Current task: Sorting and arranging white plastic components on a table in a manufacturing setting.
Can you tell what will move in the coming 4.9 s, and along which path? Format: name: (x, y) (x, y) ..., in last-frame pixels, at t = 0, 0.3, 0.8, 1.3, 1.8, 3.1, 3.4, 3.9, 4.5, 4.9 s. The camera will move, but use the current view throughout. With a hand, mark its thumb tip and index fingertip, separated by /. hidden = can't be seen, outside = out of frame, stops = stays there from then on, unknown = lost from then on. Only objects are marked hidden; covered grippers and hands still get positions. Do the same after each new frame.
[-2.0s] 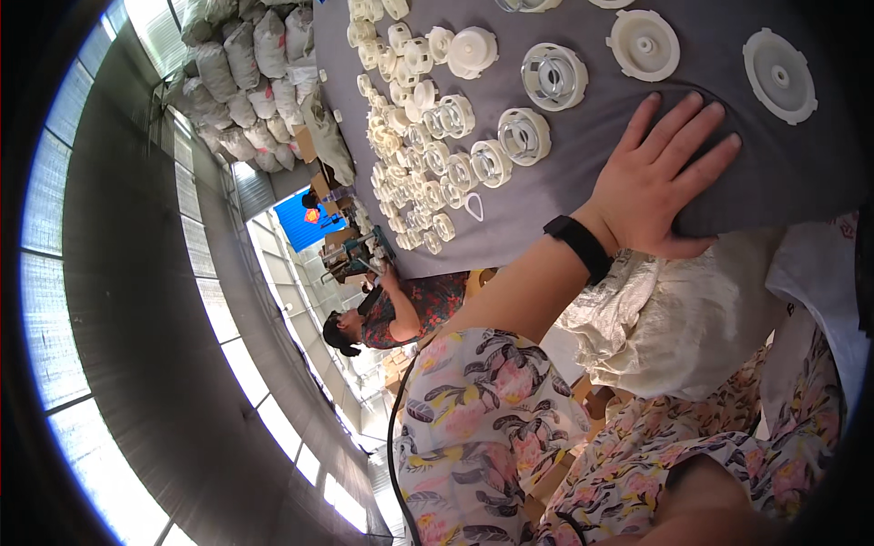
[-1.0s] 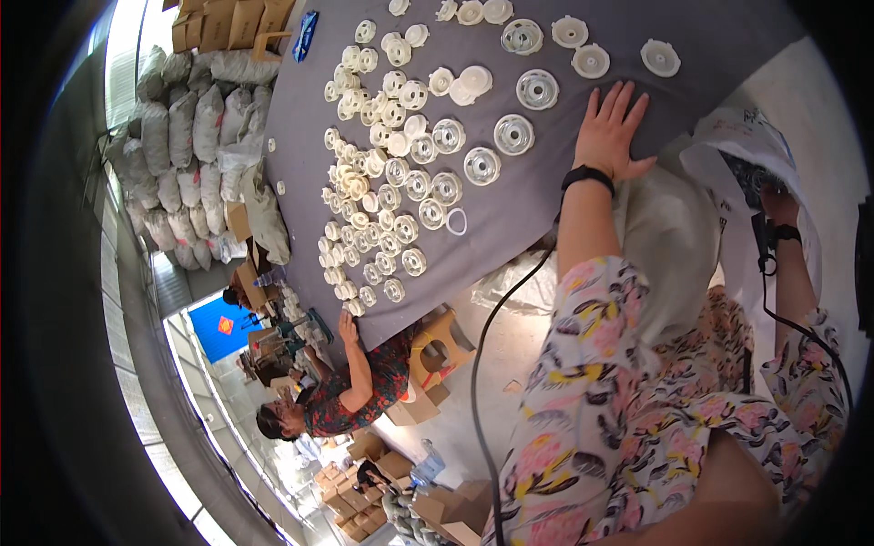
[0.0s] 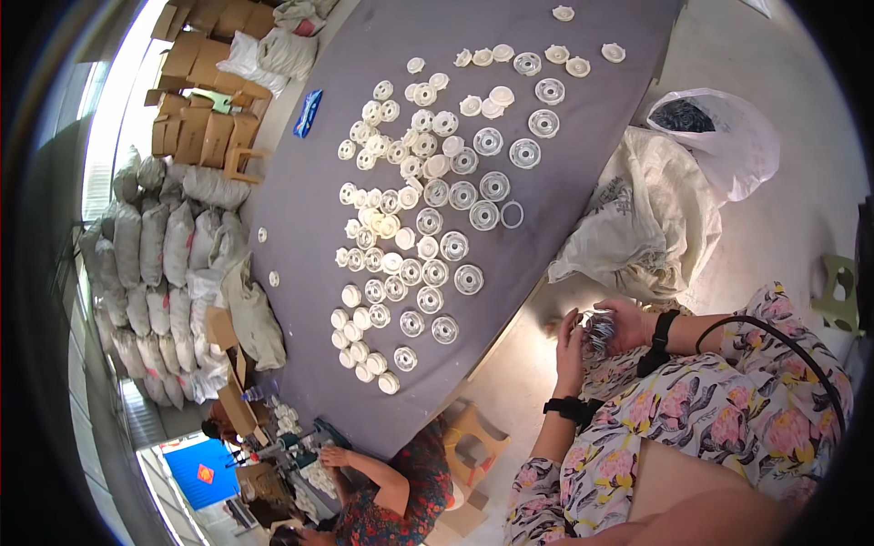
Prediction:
bunch of metal rings: (598, 329) (536, 345) (474, 323) (484, 247) (473, 214) (437, 165) (441, 170) (450, 163) (448, 170) (442, 177)
white plastic wheel housing: hidden hidden hidden (417, 165) (401, 181) (402, 173) stops
white plastic wheel housing: hidden hidden (384, 141) (384, 141) (384, 141) (384, 141) (384, 141) (384, 141) (386, 141) (381, 170)
left hand: (579, 327)/(576, 311) (519, 336)/(519, 324) (450, 306)/(451, 296) (428, 176)/(414, 174) (403, 182)/(394, 177) (418, 182)/(415, 167) (413, 182)/(405, 167) (400, 161)/(399, 160) (389, 149)/(378, 132) (390, 170)/(381, 158)
right hand: (596, 305)/(586, 324) (525, 323)/(519, 342) (468, 302)/(461, 313) (480, 226)/(473, 242) (471, 195)/(464, 213) (448, 142)/(428, 157) (457, 147)/(436, 158) (463, 143)/(442, 155) (461, 147)/(444, 159) (451, 153)/(434, 167)

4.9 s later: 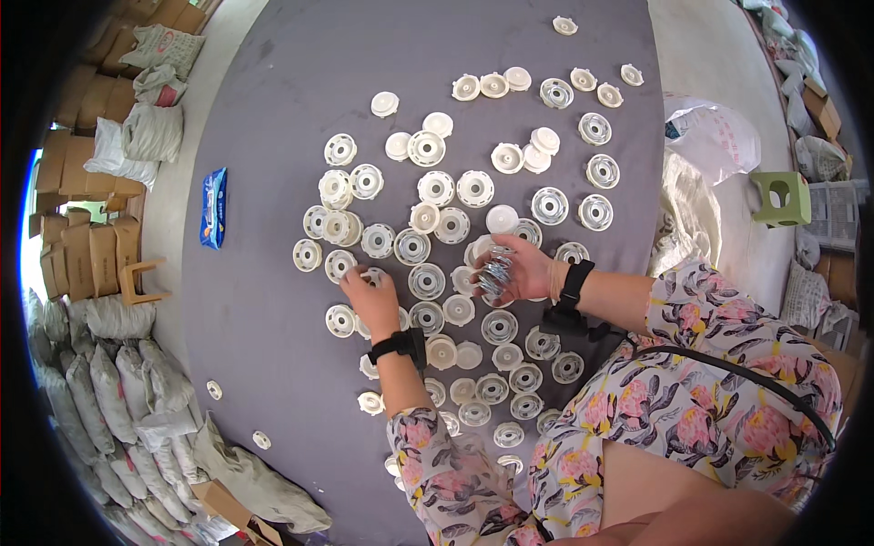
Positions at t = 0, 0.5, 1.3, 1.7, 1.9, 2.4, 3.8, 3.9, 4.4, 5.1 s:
bunch of metal rings: (494, 272) (474, 285) (456, 306) (459, 259) (462, 274) (446, 266) (405, 298) (413, 323) (418, 309) (388, 315)
white plastic cap: hidden hidden hidden hidden hidden (367, 327) (373, 293) (375, 320) (370, 326) (370, 326)
left hand: (386, 275)/(365, 262) (389, 283)/(362, 268) (434, 304)/(423, 293) (380, 292)/(372, 307) (406, 284)/(377, 276) (439, 277)/(434, 271) (376, 307)/(356, 300) (384, 325)/(358, 320) (389, 340)/(357, 330) (380, 327)/(386, 321)
right hand: (493, 236)/(478, 262) (470, 253)/(455, 279) (437, 291)/(437, 299) (446, 269)/(445, 256) (443, 261)/(443, 267) (434, 257)/(439, 264) (373, 282)/(384, 299) (383, 308)/(392, 324) (400, 295)/(402, 308) (379, 312)/(381, 303)

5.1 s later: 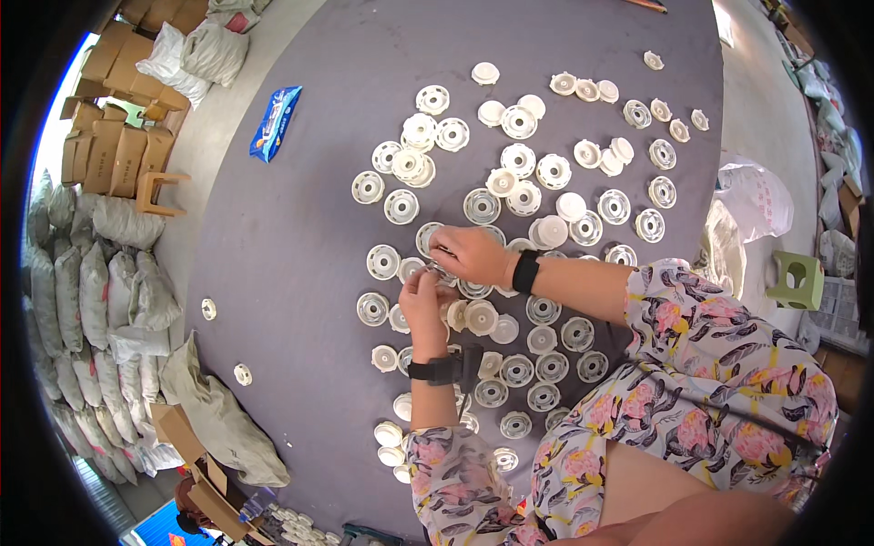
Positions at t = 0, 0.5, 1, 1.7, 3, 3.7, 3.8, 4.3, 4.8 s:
bunch of metal rings: (444, 259) (447, 256) (455, 222) (470, 157) (602, 193) hidden hidden hidden hidden
white plastic cap: (444, 274) (444, 274) (444, 274) (444, 274) (444, 274) (444, 274) (433, 289) (408, 356) (413, 354)
left hand: (429, 271)/(433, 270) (453, 268)/(446, 258) (383, 267)/(357, 258) (407, 229)/(419, 240) (410, 236)/(394, 232) (445, 276)/(427, 274) (433, 289)/(422, 293) (405, 350)/(392, 360) (427, 369)/(412, 353)
right hand: (437, 253)/(440, 246) (436, 230)/(441, 234) (440, 208)/(446, 215) (459, 179)/(460, 158) (599, 166)/(591, 185) (657, 265)/(655, 283) stops

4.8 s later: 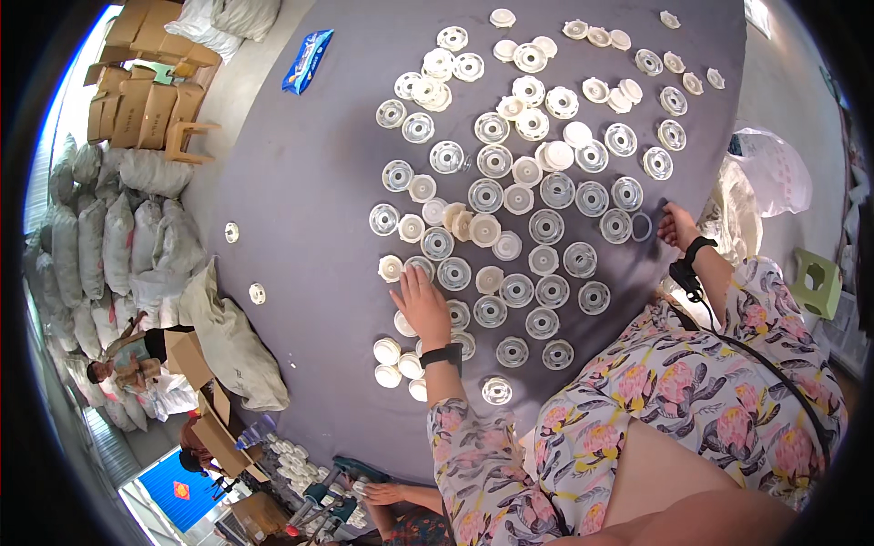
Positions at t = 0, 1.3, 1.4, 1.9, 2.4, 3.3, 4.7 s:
white plastic cap: (391, 268) (389, 258) (389, 258) (388, 264) (382, 214) (377, 189) (392, 187)
left hand: (431, 287)/(417, 269) (416, 242)/(404, 234) (389, 254)/(383, 261) (392, 248)/(379, 261) (395, 211)/(378, 209) (384, 185)/(372, 189) (397, 199)/(383, 176)

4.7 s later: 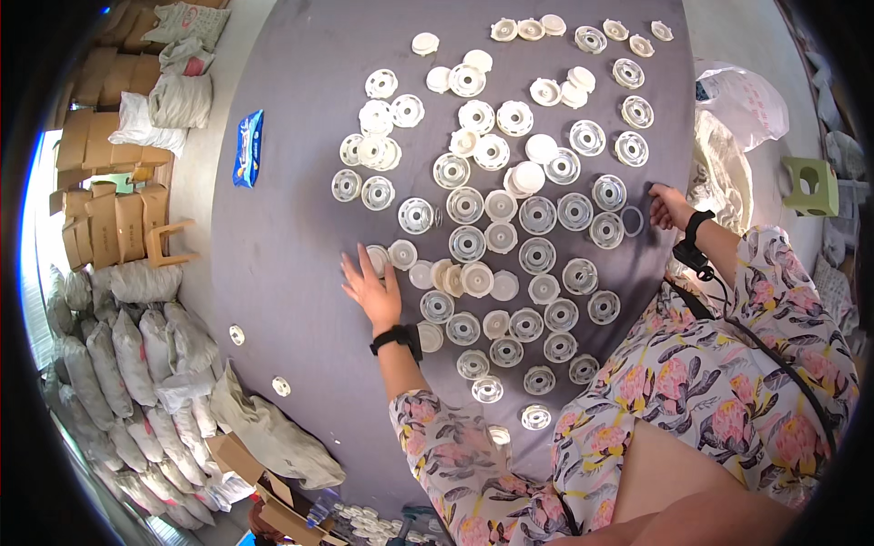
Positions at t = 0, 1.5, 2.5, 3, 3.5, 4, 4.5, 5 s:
bunch of metal rings: hidden hidden hidden hidden (573, 291) (553, 326) (550, 332) (550, 336)
white plastic cap: (496, 324) (496, 324) (496, 324) (496, 324) (499, 316) (526, 328) (524, 342) (536, 367)
left hand: (384, 266)/(363, 247) (443, 323)/(417, 316) (467, 365)/(464, 364) (458, 370)/(456, 366) (508, 311)/(493, 306) (539, 336)/(532, 335) (526, 346)/(507, 341) (544, 357)/(521, 357)
right hand: (650, 190)/(653, 211) (640, 182)/(641, 199) (635, 173)/(638, 192) (634, 173)/(638, 192) (556, 279)/(558, 293) (530, 318)/(523, 317) (529, 332)/(519, 322) (528, 339)/(517, 330)

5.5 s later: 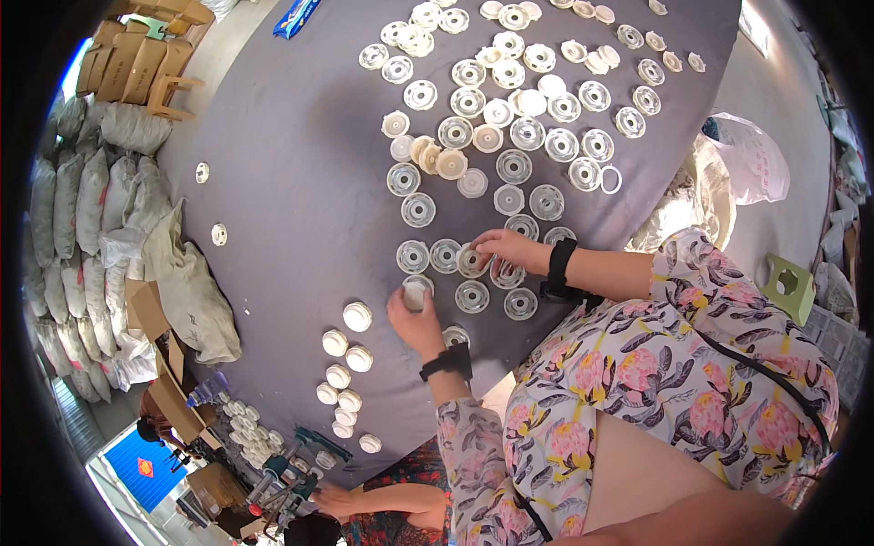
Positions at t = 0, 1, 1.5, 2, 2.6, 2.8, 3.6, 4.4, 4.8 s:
bunch of metal rings: (500, 265) (527, 241) (525, 222) (518, 243) (509, 269) (507, 273) (520, 254) (538, 223) (583, 198)
white plastic cap: (451, 162) (451, 162) (459, 189) (470, 262) (440, 281) (437, 284) (408, 264) hidden hidden
white plastic cap: (472, 182) (472, 182) (472, 182) (472, 182) (472, 182) (472, 182) (472, 182) (475, 187) (469, 209)
left hand: (425, 292)/(399, 289) (425, 246)/(404, 239) (458, 204)/(455, 197) (458, 274)/(438, 259) (449, 298)/(441, 278) (445, 302)/(440, 279) (433, 281)/(407, 260) (472, 209)/(467, 183) (467, 221)/(459, 197)
right hand: (479, 249)/(473, 250) (521, 218)/(512, 226) (516, 197)/(506, 198) (479, 257)/(471, 251) (497, 250)/(490, 252) (492, 257)/(487, 260) (506, 235)/(501, 239) (531, 204)/(523, 211) (581, 172)/(566, 179)

